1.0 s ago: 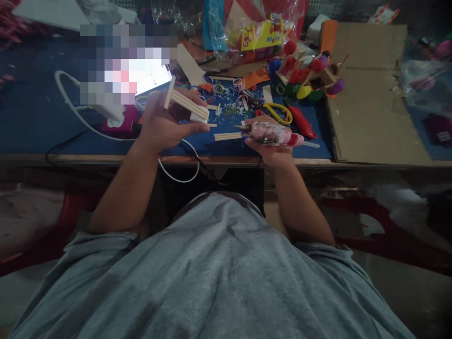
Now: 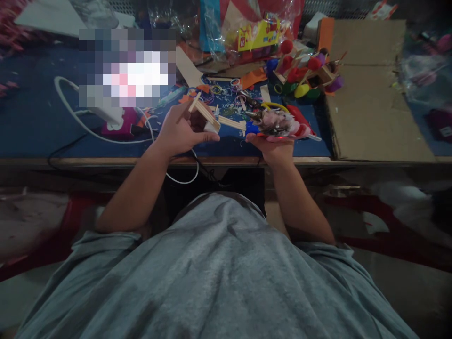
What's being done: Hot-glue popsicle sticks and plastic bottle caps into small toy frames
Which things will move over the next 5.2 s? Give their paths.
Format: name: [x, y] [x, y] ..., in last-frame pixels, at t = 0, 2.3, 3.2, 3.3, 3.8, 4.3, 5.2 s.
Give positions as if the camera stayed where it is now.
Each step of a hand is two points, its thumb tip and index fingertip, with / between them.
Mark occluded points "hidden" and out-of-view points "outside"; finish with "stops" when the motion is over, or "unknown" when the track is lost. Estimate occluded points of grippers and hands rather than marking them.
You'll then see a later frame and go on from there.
pink hot glue gun: [282, 125] [263, 133] [256, 119] [256, 119] [256, 122] [256, 126] [258, 125]
popsicle stick frame with white cap: [206, 115] hidden [203, 132] stops
popsicle stick strip with blue cap: [239, 125] [223, 137] stops
right hand: [242, 137]/[249, 129] [231, 144]/[241, 137] [230, 140]/[245, 143] [231, 139]/[245, 143] [230, 142]/[245, 143] [232, 145]/[242, 136] [231, 146]/[244, 133]

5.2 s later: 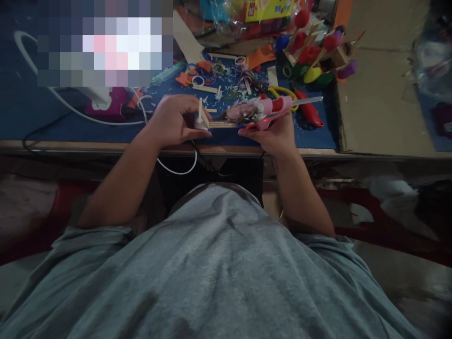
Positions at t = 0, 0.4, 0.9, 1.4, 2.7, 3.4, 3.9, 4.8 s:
pink hot glue gun: [263, 111] [263, 113] [263, 113] [263, 113] [264, 112] [270, 103] [280, 87] [267, 94]
right hand: [233, 134]/[248, 120] [232, 135]/[250, 118] [233, 134]/[248, 118] [233, 135]/[249, 121] [232, 136]/[250, 119] [239, 129]/[252, 126] [252, 108]/[252, 109] [237, 127]/[248, 119]

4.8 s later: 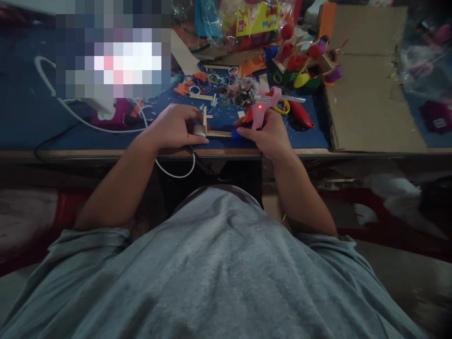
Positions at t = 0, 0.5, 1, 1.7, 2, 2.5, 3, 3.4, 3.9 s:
right hand: [233, 131]/[242, 123] [230, 129]/[241, 122] [232, 130]/[241, 120] [231, 131]/[240, 120] [229, 131]/[240, 120] [230, 130]/[240, 120] [228, 139]/[236, 124] stops

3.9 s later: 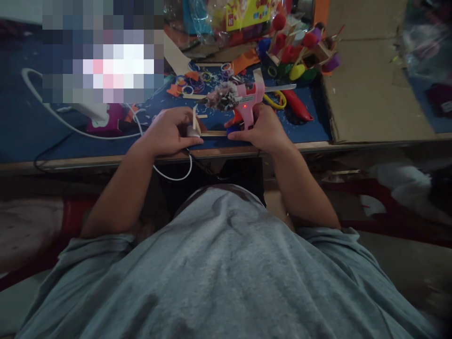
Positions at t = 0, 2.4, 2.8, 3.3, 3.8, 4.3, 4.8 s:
left hand: [204, 140]/[198, 136] [207, 144]/[199, 135] [204, 143]/[194, 135] [194, 140]/[190, 129] stops

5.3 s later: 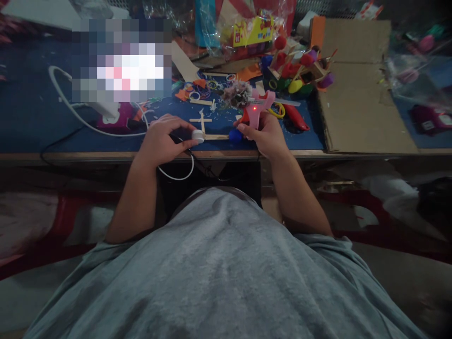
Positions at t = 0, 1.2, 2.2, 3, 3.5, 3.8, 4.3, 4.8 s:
pink hot glue gun: [254, 103] [275, 92] [276, 106] stops
right hand: [233, 125]/[240, 121] [257, 122]/[260, 109] [276, 119]/[282, 111] [226, 143]/[227, 131] [226, 143]/[229, 135] stops

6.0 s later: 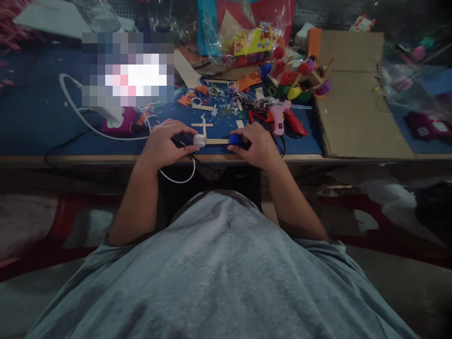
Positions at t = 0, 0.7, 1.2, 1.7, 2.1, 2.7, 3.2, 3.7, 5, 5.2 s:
left hand: [203, 147]/[196, 136] [168, 114]/[163, 114] [141, 111]/[163, 123] [157, 113]/[169, 120] [201, 145]/[200, 128] [203, 144]/[201, 136] stops
right hand: [227, 148]/[229, 137] [242, 135]/[235, 124] [244, 134]/[236, 125] [242, 135]/[235, 128] [232, 144]/[233, 131] [228, 146]/[232, 137] stops

